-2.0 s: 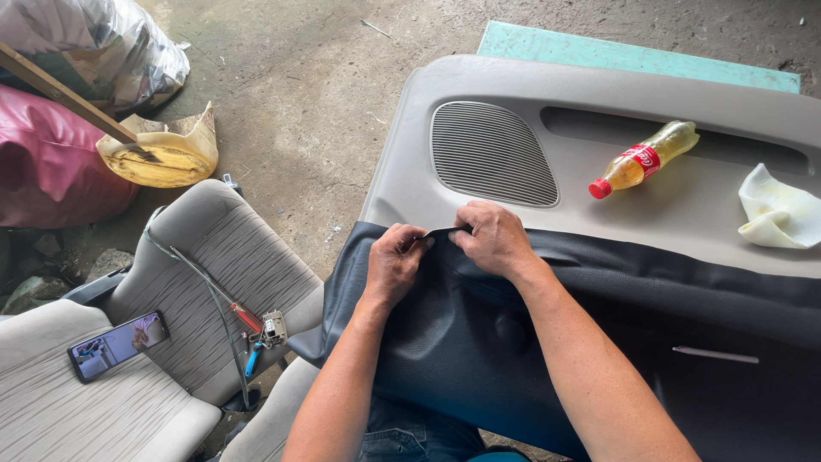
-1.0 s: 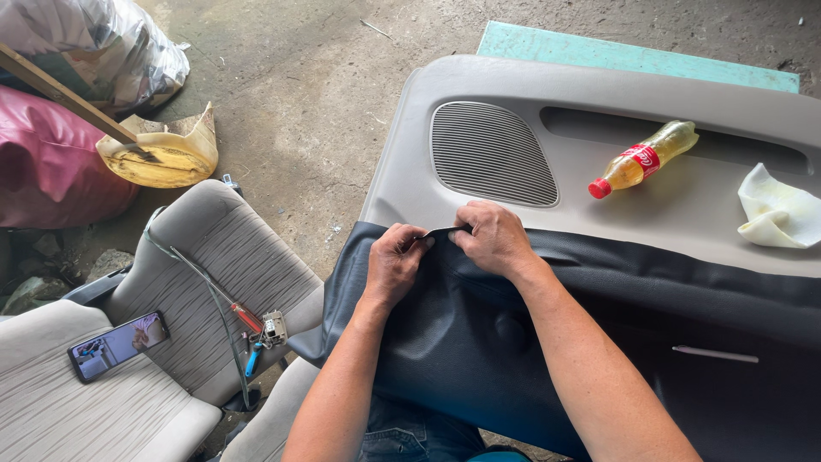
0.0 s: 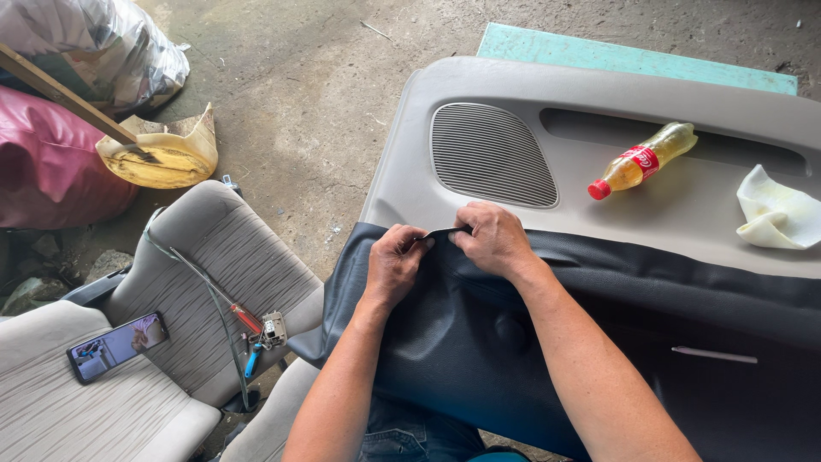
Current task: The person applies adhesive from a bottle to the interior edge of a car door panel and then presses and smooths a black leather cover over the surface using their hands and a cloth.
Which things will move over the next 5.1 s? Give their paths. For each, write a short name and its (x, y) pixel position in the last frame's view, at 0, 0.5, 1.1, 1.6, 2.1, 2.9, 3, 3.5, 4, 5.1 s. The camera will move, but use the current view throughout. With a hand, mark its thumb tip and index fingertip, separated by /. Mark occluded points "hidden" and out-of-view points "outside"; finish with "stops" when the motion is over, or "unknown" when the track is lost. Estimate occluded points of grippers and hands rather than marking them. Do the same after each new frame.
black leather cover: (570, 327) (569, 328) (568, 327) (569, 327) (568, 327) (554, 325) stops
left hand: (431, 243)/(429, 238) (431, 243)/(430, 239) (431, 241)/(428, 237) (431, 242)/(430, 239) (430, 242)/(429, 240) (424, 243)/(424, 237) (425, 242)/(424, 237) (436, 254)/(426, 235) (443, 257)/(427, 235) (442, 246)/(425, 244)
right hand: (453, 235)/(460, 237) (454, 235)/(461, 237) (453, 235)/(461, 236) (453, 236)/(461, 238) (452, 235)/(460, 236) (449, 237)/(456, 237) (449, 235)/(457, 236) (446, 233)/(457, 234) (444, 231)/(454, 234) (438, 320)/(447, 276)

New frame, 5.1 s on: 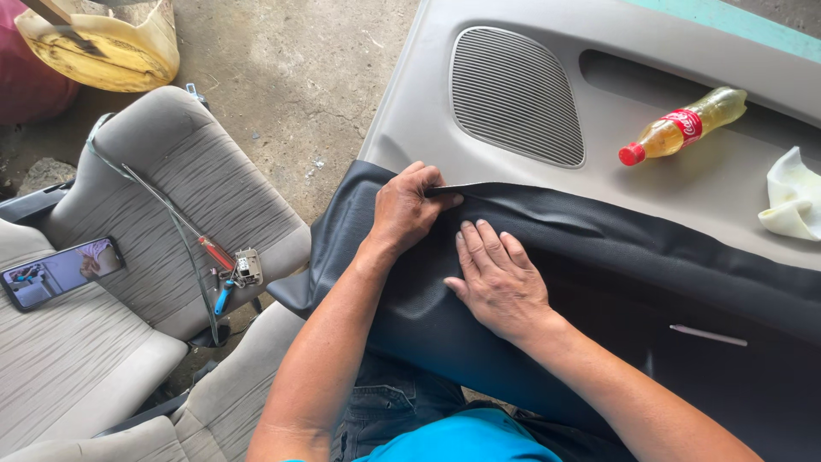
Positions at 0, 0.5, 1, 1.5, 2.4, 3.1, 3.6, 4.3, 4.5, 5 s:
left hand: (461, 200)/(441, 196) (460, 200)/(439, 197) (459, 200)/(439, 197) (459, 200)/(438, 197) (458, 197)/(438, 193) (459, 198)/(439, 196) (456, 200)/(428, 175) (485, 265)/(460, 218) (492, 264)/(458, 209) (489, 254)/(454, 201)
right hand: (449, 280)/(462, 233) (430, 295)/(452, 238) (490, 295)/(493, 251) (479, 248)/(509, 190) (477, 197)/(488, 189) stops

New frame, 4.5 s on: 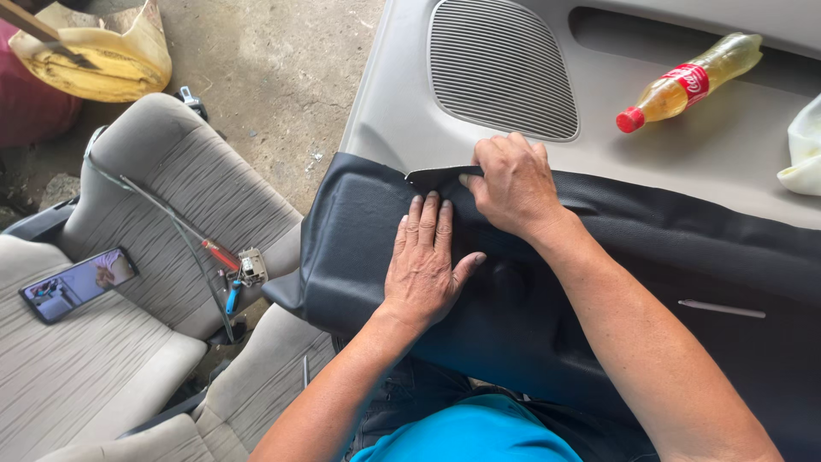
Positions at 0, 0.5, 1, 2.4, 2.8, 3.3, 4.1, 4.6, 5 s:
left hand: (484, 255)/(446, 201) (480, 245)/(441, 192) (476, 236)/(445, 202) (474, 239)/(470, 193) (462, 247)/(472, 195) (440, 238)/(458, 198) (431, 198)/(415, 185) (434, 189)/(417, 175) (422, 239)/(429, 200)
right hand: (466, 180)/(476, 173) (466, 182)/(478, 171) (466, 184)/(480, 176) (464, 180)/(479, 168) (490, 236)/(487, 208) (478, 232)/(470, 203) (480, 233)/(448, 212) (443, 236)/(441, 200) (444, 232)/(441, 197)

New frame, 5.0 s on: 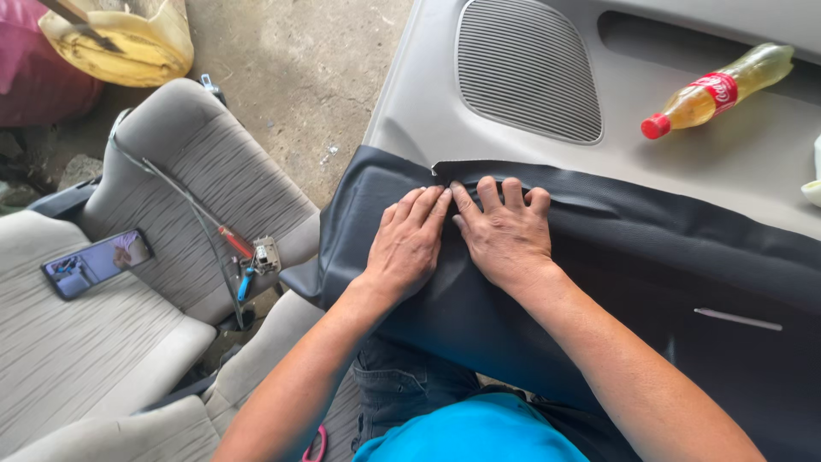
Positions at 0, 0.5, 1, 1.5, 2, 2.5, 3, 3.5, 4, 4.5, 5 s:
black leather cover: (588, 281) (583, 284) (583, 281) (585, 285) (589, 282) (591, 285) (605, 285) (597, 285) (593, 285) stops
left hand: (436, 228)/(445, 189) (439, 231)/(442, 183) (442, 228)/(444, 184) (452, 237)/(453, 188) (453, 179)/(445, 169) (457, 174)/(447, 170) (464, 175)/(453, 169) (445, 246)/(449, 209) (451, 229)/(440, 187) (449, 226)/(440, 184) (442, 238)/(447, 192)
right hand: (458, 222)/(456, 187) (466, 223)/(462, 190) (472, 224)/(471, 191) (471, 225)/(469, 194) (471, 227)/(470, 195) (460, 224)/(464, 191) (459, 227)/(467, 191) (465, 216)/(464, 182) stops

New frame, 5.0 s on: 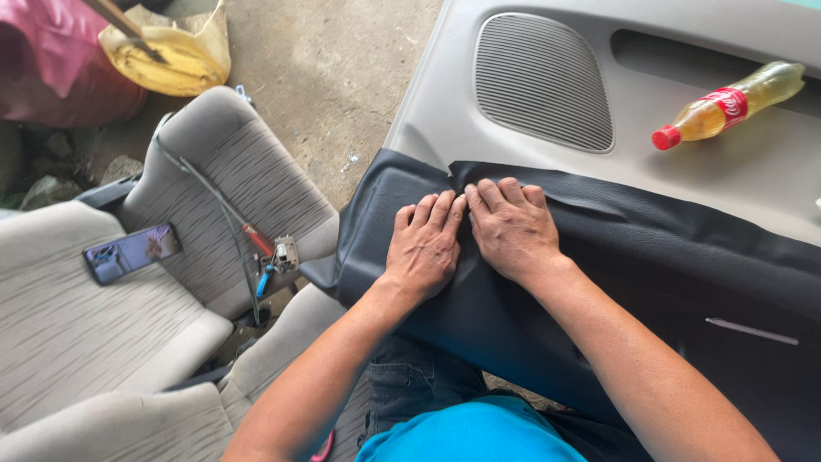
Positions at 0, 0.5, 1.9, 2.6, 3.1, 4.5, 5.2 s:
black leather cover: (598, 286) (597, 284) (594, 283) (587, 292) (586, 293) (605, 301) (593, 295)
left hand: (453, 239)/(459, 194) (446, 233)/(457, 189) (446, 230)/(462, 192) (428, 231)/(458, 191) (449, 240)/(464, 192) (489, 205)/(482, 153) (462, 233)/(475, 215)
right hand: (474, 214)/(472, 185) (470, 218)/(470, 187) (485, 203)/(465, 189) (505, 194)/(481, 175) (587, 212)/(582, 204) (573, 364)/(577, 352) (572, 354)/(575, 342)

